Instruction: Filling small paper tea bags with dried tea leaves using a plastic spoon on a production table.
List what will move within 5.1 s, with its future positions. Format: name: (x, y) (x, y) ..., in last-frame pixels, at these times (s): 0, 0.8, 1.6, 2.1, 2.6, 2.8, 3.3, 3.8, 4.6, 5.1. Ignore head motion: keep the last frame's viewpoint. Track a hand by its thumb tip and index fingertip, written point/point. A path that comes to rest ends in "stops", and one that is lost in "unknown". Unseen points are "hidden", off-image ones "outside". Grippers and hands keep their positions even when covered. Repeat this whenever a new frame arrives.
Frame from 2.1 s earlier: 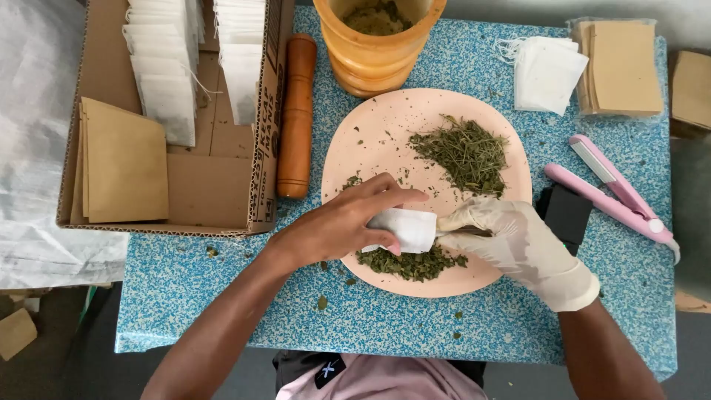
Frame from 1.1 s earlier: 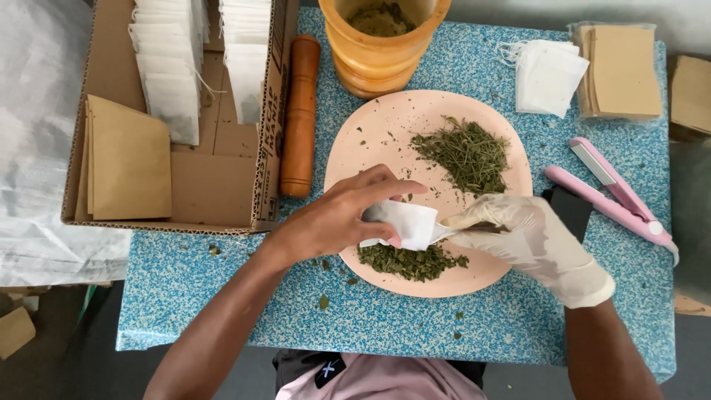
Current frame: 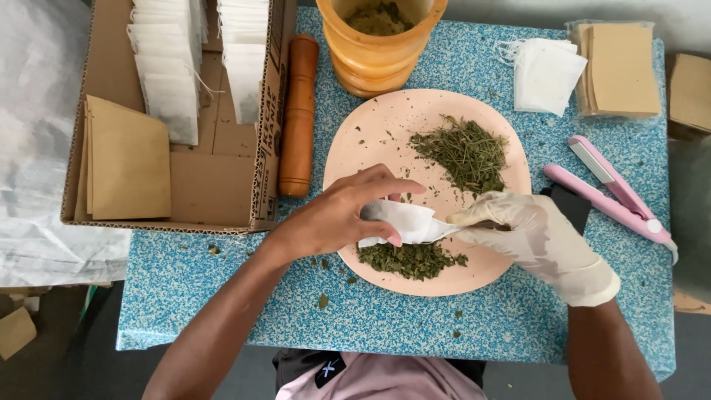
white paper tea bag: (398, 221) (391, 216) (389, 191) (400, 191) (421, 180) (423, 182) (421, 174) (437, 188) (434, 174) (429, 168)
white plastic spoon: (455, 229) (466, 220) (458, 194) hidden hidden hidden hidden hidden hidden hidden
left hand: (399, 239)/(423, 192) (395, 233)/(417, 189) (393, 193)/(407, 156) (398, 199)/(410, 159) (405, 194)/(402, 192) (407, 194)/(411, 193) (405, 188)/(405, 184) (409, 194)/(411, 182) (407, 195)/(410, 189) (408, 198)/(402, 197)
right hand: (459, 242)/(452, 225) (476, 229)/(467, 217) (458, 203)/(453, 189) (432, 216)/(427, 185) (428, 182)/(428, 166) (423, 181)/(424, 165) (417, 189)/(419, 173) (423, 188)/(426, 171) stops

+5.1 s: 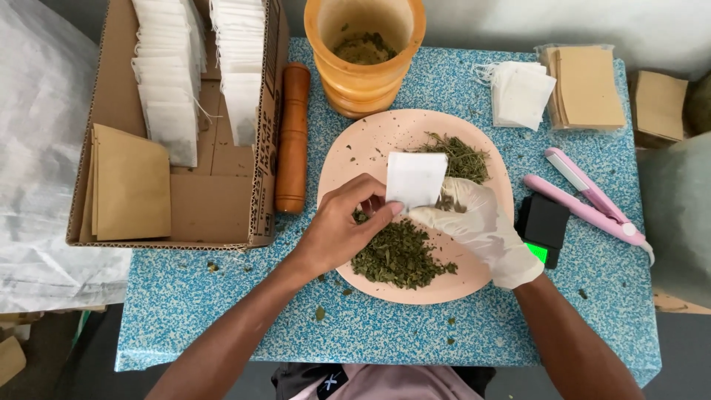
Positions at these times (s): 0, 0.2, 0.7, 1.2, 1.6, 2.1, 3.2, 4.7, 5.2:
white paper tea bag: (414, 181) (418, 182) (415, 186) (415, 190) (413, 185) (417, 191) (406, 186) (410, 208) (408, 209)
left hand: (396, 210)/(391, 209) (399, 210)/(394, 209) (402, 215)/(393, 216) (397, 203)/(394, 208) (399, 205)/(395, 211) (398, 210)/(394, 214) (398, 204)/(387, 217) (400, 212)/(388, 230) (393, 202)/(396, 211)
right hand: (412, 201)/(417, 185) (412, 199)/(417, 184) (411, 197)/(418, 181) (414, 201)/(423, 186) (413, 196)/(424, 181) (413, 199)/(424, 184) (409, 200)/(424, 185) (419, 194)/(430, 182) (425, 190)/(430, 185)

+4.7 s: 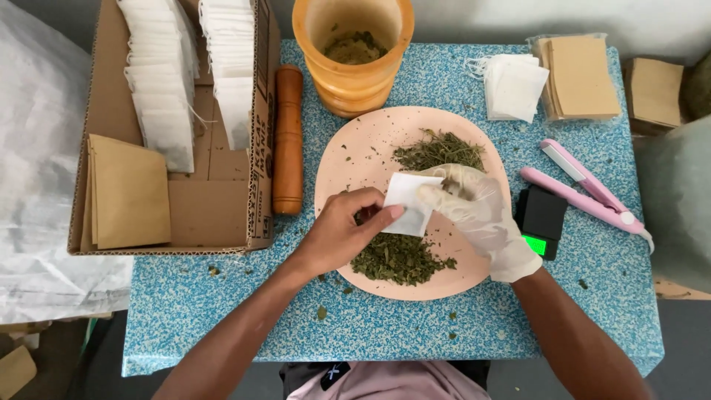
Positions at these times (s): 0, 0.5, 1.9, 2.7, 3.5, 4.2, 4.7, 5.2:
white paper tea bag: (409, 204) (407, 206) (552, 205) (552, 205) (432, 184) (200, 96) (235, 110) (247, 120)
left hand: (397, 209)/(387, 228) (390, 200)/(393, 209) (445, 222)/(456, 201) (453, 216)/(464, 195) (422, 199)/(382, 104) (172, 76)/(154, 84) (252, 140)/(221, 85) (252, 134)/(226, 99)
right hand: (416, 191)/(427, 179) (422, 187)/(427, 182) (627, 195)/(655, 183) (583, 200)/(603, 199) (463, 184)/(456, 162) (193, 71)/(185, 55) (261, 89)/(260, 94) (266, 85)/(246, 82)

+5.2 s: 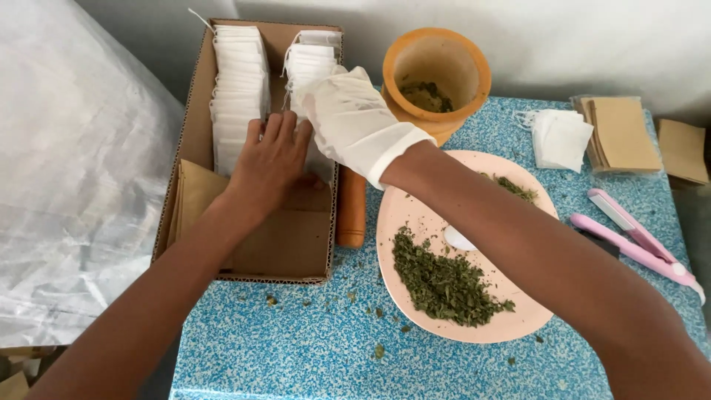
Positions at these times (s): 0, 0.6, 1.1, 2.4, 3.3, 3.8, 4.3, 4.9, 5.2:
white paper tea bag: (317, 156) (312, 149) (354, 157) stops
white paper tea bag: (565, 143) (565, 143) (565, 143) (579, 143) (484, 249) (479, 261) (484, 253) (479, 252) (485, 250)
left hand: (314, 168)/(300, 136) (303, 170)/(315, 102) (404, 185)/(412, 161) (578, 141)/(560, 145) (491, 247)/(478, 241) (492, 255)/(486, 246) (492, 249)/(485, 243) (488, 246)/(477, 242) (495, 253)/(484, 241)
right hand: (339, 125)/(322, 122) (421, 179)/(380, 120) (528, 233)/(513, 205) (622, 146)/(622, 154) (513, 231)/(508, 207) (504, 259)/(496, 235) (507, 263)/(505, 242) (510, 266)/(504, 238) (504, 276)/(500, 245)

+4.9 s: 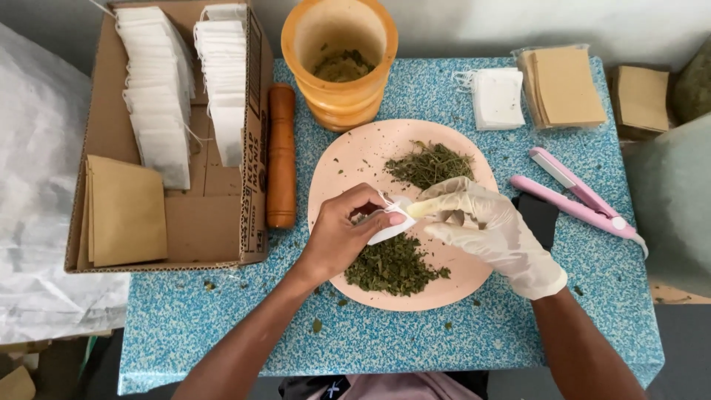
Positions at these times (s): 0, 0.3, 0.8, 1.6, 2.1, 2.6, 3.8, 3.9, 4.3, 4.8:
white paper tea bag: (391, 222) (394, 220) (401, 245) (413, 233) (418, 211) (405, 226) (399, 221) (399, 221) (400, 224) (406, 227)
left hand: (399, 216)/(392, 212) (405, 222)/(395, 211) (397, 220)/(395, 177) (397, 216)/(409, 215) (380, 211)/(383, 215) (403, 218)/(414, 199) (403, 219)/(397, 217) (404, 221)/(397, 218) (405, 224)/(400, 224) (407, 225)/(406, 221)
right hand: (427, 234)/(421, 206) (419, 244)/(414, 214) (424, 237)/(422, 219) (428, 223)/(431, 202) (433, 206)/(441, 186) (421, 221)/(427, 199) (430, 205)/(428, 190) (427, 210)/(427, 195) (429, 217)/(427, 201) (431, 224)/(441, 242)

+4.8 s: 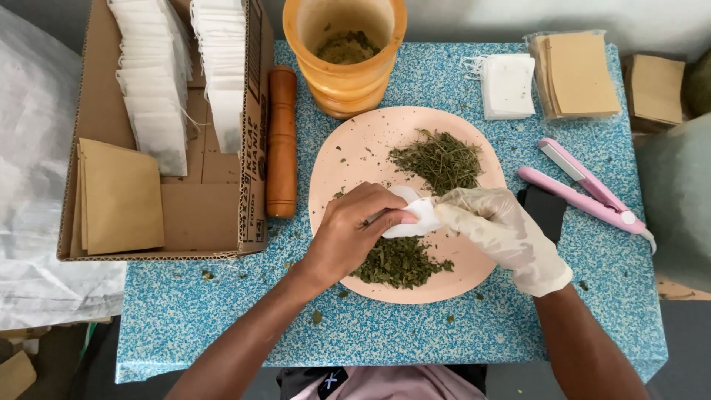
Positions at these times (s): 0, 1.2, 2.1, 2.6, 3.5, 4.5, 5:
white plastic spoon: hidden hidden (450, 196) (456, 195) (451, 210) (479, 166) (451, 165)
white paper tea bag: (412, 219) (403, 208) (364, 175) (362, 175) (365, 181) (376, 192) (379, 196)
left hand: (412, 216)/(411, 213) (408, 227)/(411, 180) (377, 196)/(357, 146) (373, 195)/(357, 146) (379, 200)/(362, 153) (387, 215)/(376, 169) (393, 220)/(380, 171)
right hand: (437, 216)/(447, 235) (424, 223)/(415, 215) (450, 209)/(452, 184) (458, 226)/(448, 194) (451, 200)/(442, 199) (507, 152)/(487, 154) (466, 163)/(444, 153)

